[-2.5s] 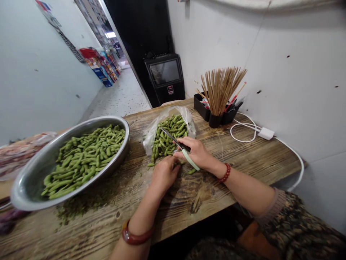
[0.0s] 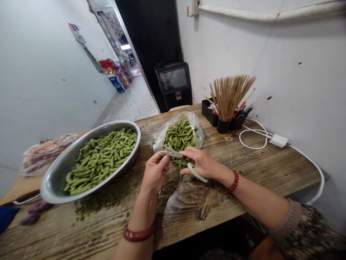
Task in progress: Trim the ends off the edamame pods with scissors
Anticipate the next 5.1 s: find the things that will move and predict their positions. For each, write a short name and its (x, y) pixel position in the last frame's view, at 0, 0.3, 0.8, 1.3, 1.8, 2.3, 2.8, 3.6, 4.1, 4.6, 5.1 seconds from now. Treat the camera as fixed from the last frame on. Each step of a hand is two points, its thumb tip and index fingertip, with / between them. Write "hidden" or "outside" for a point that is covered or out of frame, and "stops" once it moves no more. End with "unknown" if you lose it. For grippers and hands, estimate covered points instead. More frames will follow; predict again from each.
scissors with pale green handles: (184, 158) (184, 158) (185, 158) (186, 157) (189, 152) (188, 150) (186, 152) (184, 158) (185, 158) (185, 154) (185, 155)
left hand: (171, 156)/(170, 154) (171, 156)/(169, 155) (170, 155)/(167, 157) (170, 154)/(167, 159) (184, 169)/(180, 172) (180, 163)/(177, 164) (173, 156)/(174, 153) (176, 157)/(177, 156) (176, 158)/(176, 158) (168, 155)/(167, 154) (168, 155)/(166, 153)
right hand: (181, 175)/(178, 156) (182, 173)/(178, 157) (183, 170)/(179, 156) (183, 169)/(180, 156) (183, 162)/(182, 150) (182, 161)/(182, 149) (182, 164)/(181, 152) (183, 175)/(178, 157) (184, 172)/(179, 157) (182, 168)/(180, 154) (181, 172)/(179, 153)

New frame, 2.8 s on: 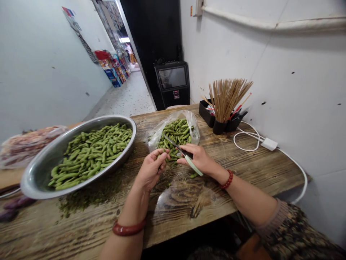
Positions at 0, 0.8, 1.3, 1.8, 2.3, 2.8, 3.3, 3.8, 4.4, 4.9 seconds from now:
left hand: (168, 154)/(169, 151) (171, 155)/(173, 155) (171, 156)/(171, 156) (164, 153)/(162, 152) (163, 152)/(161, 151) (163, 152)/(161, 151) (169, 155)/(167, 157) (169, 162)/(170, 163) (169, 157)/(169, 157) (166, 153)/(166, 153)
right hand: (177, 163)/(176, 151) (177, 174)/(173, 155) (178, 170)/(174, 156) (176, 167)/(176, 152) (176, 170)/(175, 151) (176, 167)/(175, 154) (177, 161)/(177, 148) (177, 161)/(176, 148) (177, 161)/(176, 149) (176, 169)/(175, 159)

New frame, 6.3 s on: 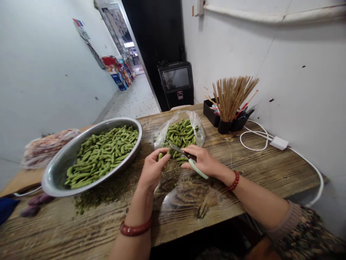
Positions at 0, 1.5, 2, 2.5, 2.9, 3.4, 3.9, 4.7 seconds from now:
handful of green edamame pods: (161, 155) (164, 157) (164, 157) (162, 157) (160, 161) (161, 162) (163, 163) (156, 159)
left hand: (171, 155)/(169, 152) (174, 156)/(172, 155) (174, 156)/(172, 154) (172, 157)/(171, 153) (166, 152)/(162, 151) (167, 153)/(163, 152) (170, 153)/(165, 154) (161, 159)/(160, 160)
right hand: (182, 167)/(179, 153) (182, 175)/(177, 156) (182, 170)/(179, 158) (182, 174)/(177, 154) (181, 167)/(180, 151) (181, 172)/(178, 154) (182, 170)/(179, 154) (182, 161)/(182, 149)

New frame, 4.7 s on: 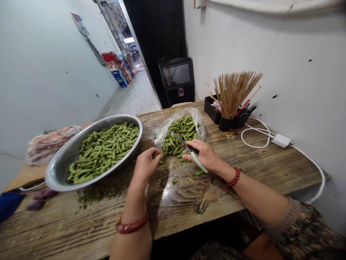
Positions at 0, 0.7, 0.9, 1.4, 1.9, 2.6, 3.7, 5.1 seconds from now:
scissors with pale green handles: (187, 146) (187, 147) (186, 147) (183, 155) (184, 155) (190, 143) (191, 141) (183, 157)
handful of green edamame pods: (157, 155) (160, 157) (160, 154) (163, 154) (164, 155) (165, 161) (174, 155) (163, 158)
left hand: (162, 156)/(160, 156) (163, 161)/(164, 161) (168, 155)/(167, 155) (173, 154)/(172, 153) (174, 154)/(171, 155) (171, 150)/(171, 153) (184, 157)/(184, 159) (173, 157)/(173, 157)
right hand: (182, 158)/(182, 146) (182, 158)/(182, 146) (182, 160)/(181, 147) (182, 174)/(177, 153) (182, 170)/(178, 154) (184, 154)/(183, 143) (186, 149)/(185, 140) (182, 170)/(178, 157)

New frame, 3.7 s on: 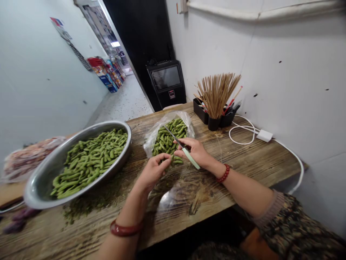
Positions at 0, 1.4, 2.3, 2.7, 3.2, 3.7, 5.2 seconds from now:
scissors with pale green handles: (180, 144) (173, 160) (173, 158) (174, 158) (177, 151) (177, 149) (179, 146)
handful of green edamame pods: (164, 160) (153, 164) (152, 165) (152, 166) (140, 167) hidden hidden
left hand: (174, 161)/(174, 162) (163, 162)/(163, 161) (157, 158)/(154, 157) (155, 158)/(153, 157) (142, 157)/(141, 157) (108, 151)/(104, 144) (160, 157)/(158, 155)
right hand: (174, 153)/(174, 143) (173, 174)/(168, 161) (172, 175)/(167, 156) (173, 172)/(168, 158) (173, 163)/(172, 152) (174, 161)/(173, 149) (174, 156)/(174, 145)

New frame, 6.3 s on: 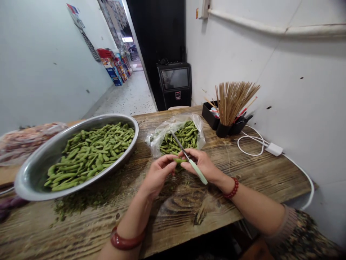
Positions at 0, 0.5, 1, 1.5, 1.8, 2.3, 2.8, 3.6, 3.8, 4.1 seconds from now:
scissors with pale green handles: (187, 155) (187, 154) (182, 161) (182, 162) (183, 162) (185, 156) (181, 161) (182, 160) (183, 160) (185, 156)
green edamame pod: (178, 160) (172, 159) (165, 158) (166, 160) (165, 160) (161, 156) (161, 159) (163, 160) (163, 158) (152, 159)
left hand: (178, 162)/(177, 158) (173, 160)/(172, 160) (171, 159)/(173, 158) (173, 161)/(175, 161) (172, 161)/(174, 163) (166, 159)/(163, 157) (168, 160)/(164, 158) (171, 162)/(168, 160) (167, 159)/(164, 157) (155, 153)/(156, 154)
right hand: (183, 165)/(179, 157) (182, 164)/(180, 156) (180, 176)/(177, 160) (179, 181)/(176, 161) (180, 177)/(177, 164) (180, 172)/(179, 156) (179, 178)/(176, 159) (180, 175)/(176, 158) (181, 171)/(177, 156) (182, 168)/(180, 151)

